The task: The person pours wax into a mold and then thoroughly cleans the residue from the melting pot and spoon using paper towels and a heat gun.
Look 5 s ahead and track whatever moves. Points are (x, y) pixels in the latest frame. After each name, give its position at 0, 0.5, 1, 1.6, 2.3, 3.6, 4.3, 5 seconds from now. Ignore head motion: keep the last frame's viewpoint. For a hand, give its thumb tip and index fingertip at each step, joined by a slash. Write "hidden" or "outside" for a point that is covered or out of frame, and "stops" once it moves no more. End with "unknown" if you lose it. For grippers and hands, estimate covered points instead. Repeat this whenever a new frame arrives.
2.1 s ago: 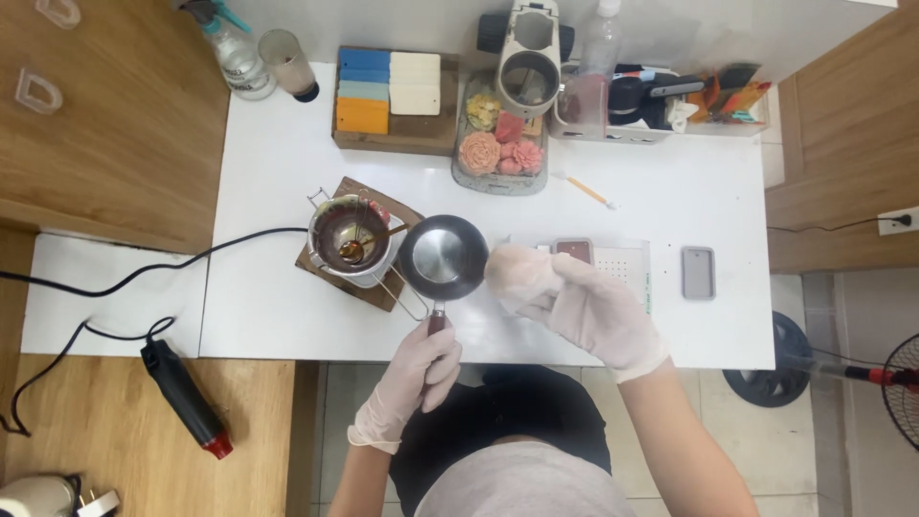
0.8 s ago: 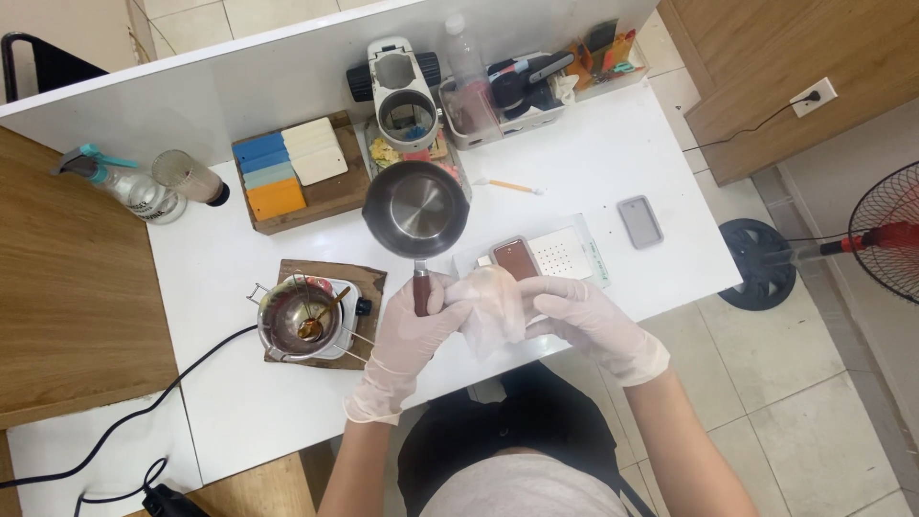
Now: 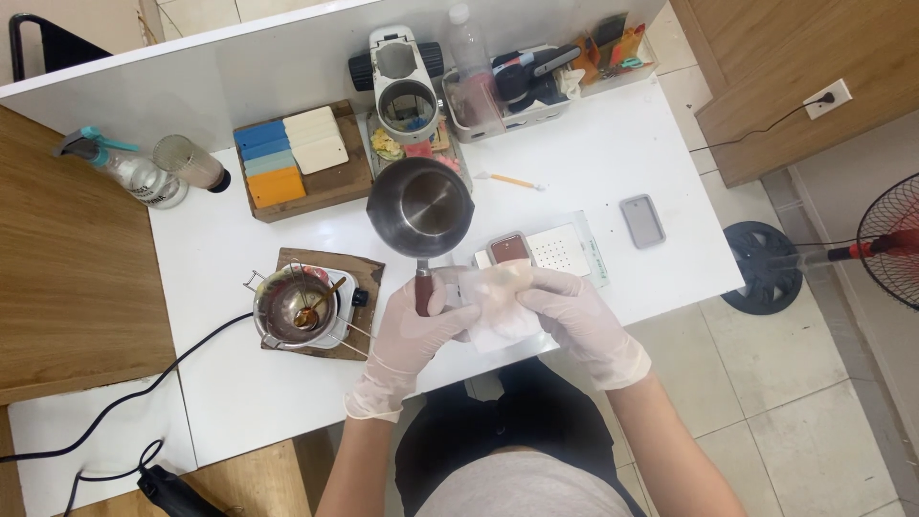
small steel pot with wooden handle: (421, 208) (415, 212) (432, 225) (457, 232) (478, 250) (443, 244) (432, 222) (455, 226)
white paper towel: (498, 302) (502, 299) (506, 315) (507, 322) (455, 268) (453, 227) (435, 230) (429, 258)
left hand: (473, 309)/(432, 312) (477, 310)/(448, 315) (473, 327)/(440, 328) (505, 334)/(497, 305) (466, 326)/(459, 308) (445, 313)/(451, 329) (422, 290)/(430, 305) (469, 308)/(449, 292)
right hand: (526, 297)/(502, 273) (531, 296)/(509, 279) (556, 282)/(507, 308) (522, 336)/(511, 312) (469, 293)/(451, 272) (408, 300)/(453, 232) (402, 319)/(428, 222) (447, 299)/(437, 254)

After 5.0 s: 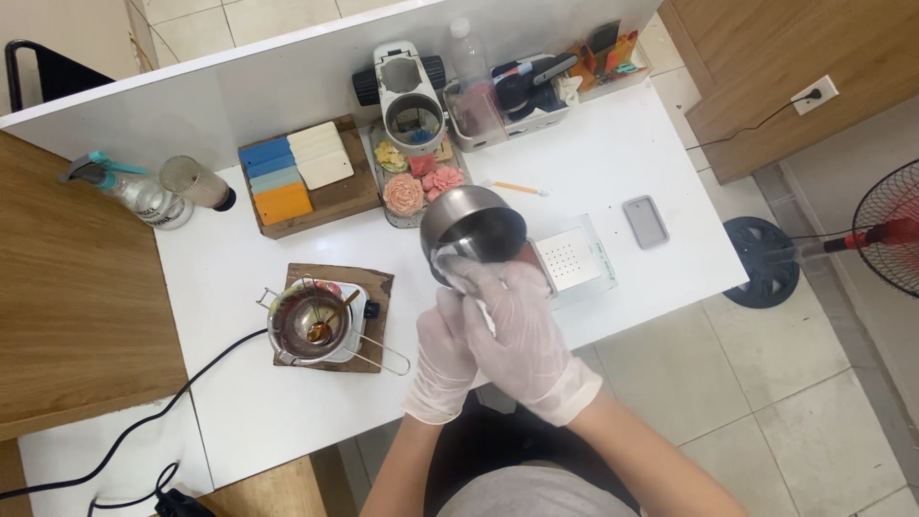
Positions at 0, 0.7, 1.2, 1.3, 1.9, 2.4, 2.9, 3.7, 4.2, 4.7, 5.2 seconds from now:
small steel pot with wooden handle: (471, 233) (478, 234) (474, 244) (477, 249) (481, 263) (447, 257) (439, 276) (393, 286) (376, 303) (389, 329) (366, 327)
white paper towel: (452, 264) (460, 267) (486, 272) (467, 277) (502, 269) (443, 284) (421, 279) (385, 271) (404, 326) (390, 347) (372, 371)
left hand: (487, 313)/(467, 297) (516, 318)/(500, 297) (470, 318)/(453, 299) (488, 324)/(472, 304) (468, 327)/(455, 313) (447, 332)/(425, 308) (420, 328)/(436, 362) (430, 339)/(406, 335) (374, 355)/(398, 385) (386, 389)/(396, 409) (401, 387)/(377, 386)
right hand: (471, 304)/(460, 260) (466, 295)/(454, 269) (508, 315)/(481, 278) (478, 320)/(459, 283) (519, 288)/(486, 265) (456, 317)/(437, 275) (454, 342)/(460, 279) (407, 248)/(370, 271) (424, 322)/(393, 328) (402, 322)/(350, 321) (411, 393)/(371, 389)

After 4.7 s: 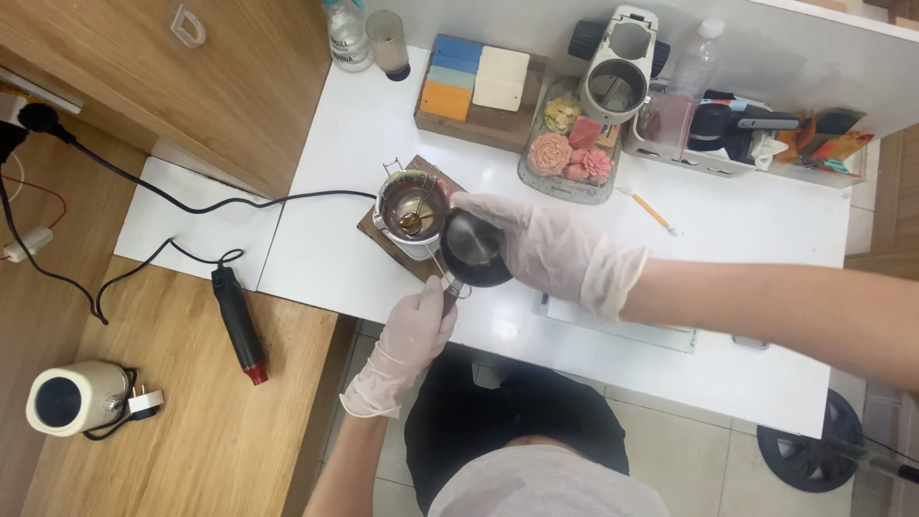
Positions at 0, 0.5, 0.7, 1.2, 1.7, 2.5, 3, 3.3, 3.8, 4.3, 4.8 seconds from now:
small steel pot with wooden handle: (477, 246) (461, 231) (439, 241) (416, 234) (401, 246) (421, 242) (444, 237) (448, 227) (450, 220) (475, 214) (476, 206)
white paper towel: (477, 256) (456, 263) (431, 281) (493, 263) (531, 223) (512, 237) (466, 230) (454, 254) (448, 258) (471, 251) (479, 236)
left hand: (444, 291)/(438, 313) (455, 299)/(439, 283) (449, 300)/(442, 295) (446, 297)/(417, 273) (426, 307)/(448, 325) (430, 310)/(442, 323) (447, 298)/(452, 312) (451, 294)/(456, 292) (455, 282)/(462, 288) (472, 274)/(478, 300) (476, 278)/(475, 288)
right hand: (500, 242)/(458, 214) (475, 302)/(446, 276) (452, 292)/(430, 276) (539, 263)/(492, 244) (562, 231)/(531, 203) (543, 229)/(512, 207) (483, 244)/(475, 213) (465, 266)/(451, 242) (464, 273)/(437, 250) (479, 261)/(460, 241) (478, 246)/(484, 233)

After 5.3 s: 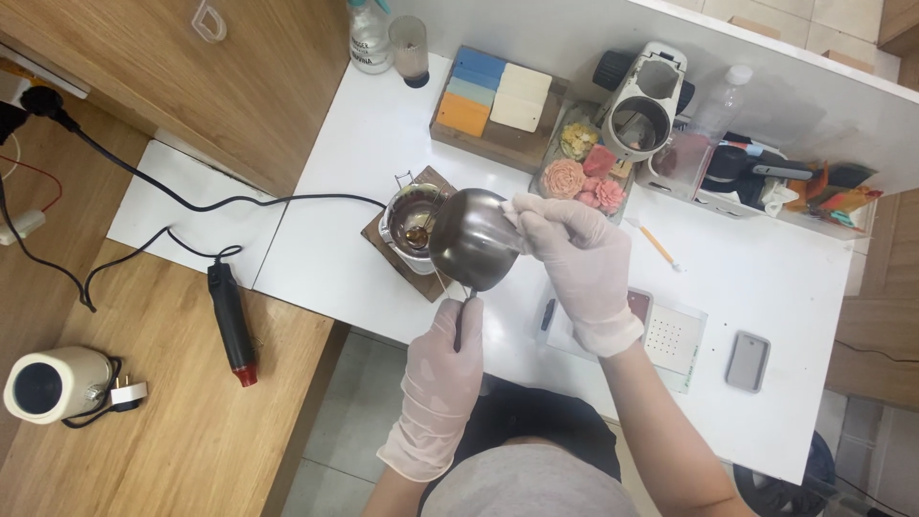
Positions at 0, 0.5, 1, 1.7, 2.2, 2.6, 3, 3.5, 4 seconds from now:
small steel pot with wooden handle: (475, 240) (468, 239) (454, 226) (470, 238) (498, 235) (475, 241) (469, 247) (450, 204) (465, 219)
white paper towel: (517, 218) (500, 246) (504, 231) (543, 250) (553, 254) (524, 214) (499, 218) (541, 213) (477, 223)
left hand: (473, 314)/(469, 317) (468, 306)/(463, 305) (467, 297)/(468, 298) (476, 308)/(476, 319) (491, 309)/(477, 309) (480, 311)/(482, 321) (479, 313)/(486, 343) (433, 275)/(434, 314) (438, 288)/(419, 318)
right hand: (523, 230)/(517, 215) (500, 253)/(503, 238) (503, 241)/(510, 236) (544, 257)/(544, 247) (553, 264)/(557, 236) (536, 216)/(529, 206) (509, 224)/(500, 215) (540, 220)/(526, 216) (471, 232)/(469, 211)

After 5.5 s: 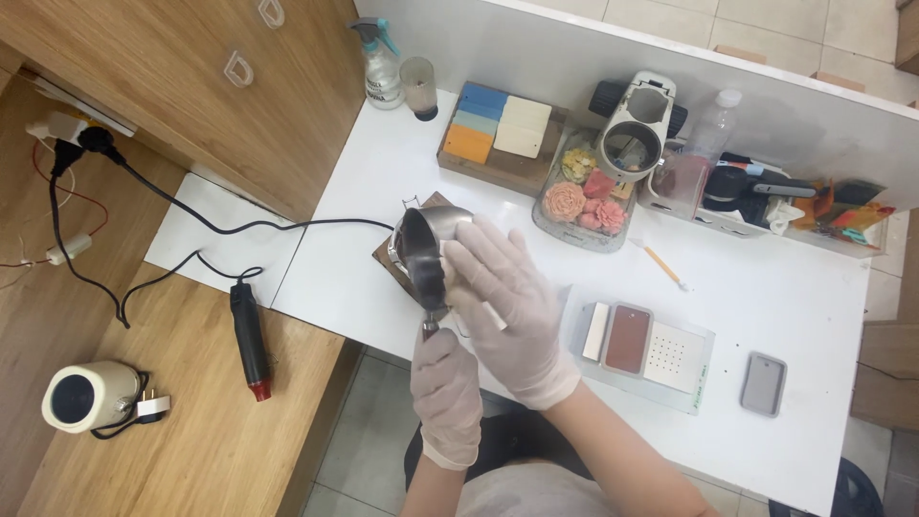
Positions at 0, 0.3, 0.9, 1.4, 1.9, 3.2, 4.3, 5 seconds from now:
small steel pot with wooden handle: (434, 251) (441, 254) (416, 242) (445, 259) (442, 247) (484, 285) (531, 299) (517, 335)
white paper towel: (454, 273) (495, 241) (521, 235) (451, 253) (444, 292) (470, 327) hidden (472, 294)
left hand: (432, 315)/(423, 367) (420, 318)/(413, 364) (402, 304)/(420, 360) (454, 327)/(469, 333) (456, 334)/(459, 326) (450, 352)/(424, 360) (488, 357)/(455, 368) (476, 378)/(445, 384)
right hand: (462, 276)/(455, 239) (491, 243)/(480, 216) (537, 237)/(508, 212) (463, 268)/(448, 238) (461, 298)/(452, 268) (515, 334)/(458, 328) (577, 271)/(551, 242) (488, 296)/(473, 313)

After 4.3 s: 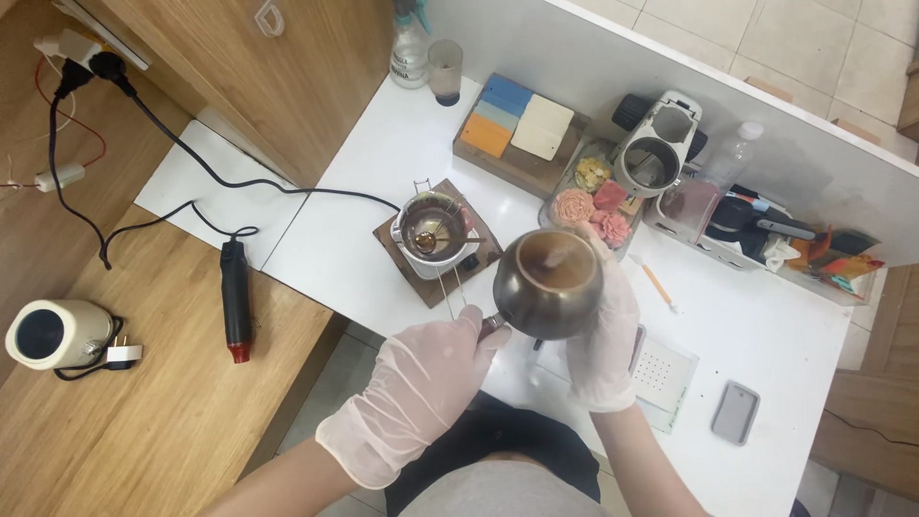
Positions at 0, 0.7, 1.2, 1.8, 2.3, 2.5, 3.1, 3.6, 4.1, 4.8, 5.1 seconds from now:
small steel pot with wooden handle: (549, 283) (525, 323) (478, 286) (508, 310) (475, 253) (456, 256) (174, 327) outside outside (34, 302) hidden
white paper towel: hidden (490, 270) (495, 267) (494, 254) (536, 237) (541, 242) (554, 290) hidden hidden (577, 304) (683, 324)
left hand: (498, 333)/(463, 341) (481, 354)/(448, 356) (459, 339)/(431, 347) (480, 363)/(455, 372) (464, 313)/(460, 364) (435, 315)/(436, 370) (218, 357)/(242, 357) (65, 350)/(75, 347) (73, 347)/(70, 361) (420, 296)/(418, 289) (502, 327)/(501, 316)
right hand: (598, 261)/(573, 232) (507, 273)/(488, 290) (503, 287)/(491, 253) (482, 271)/(476, 293) (532, 245)/(514, 220) (565, 248)/(532, 223) (567, 278)/(546, 271) unknown

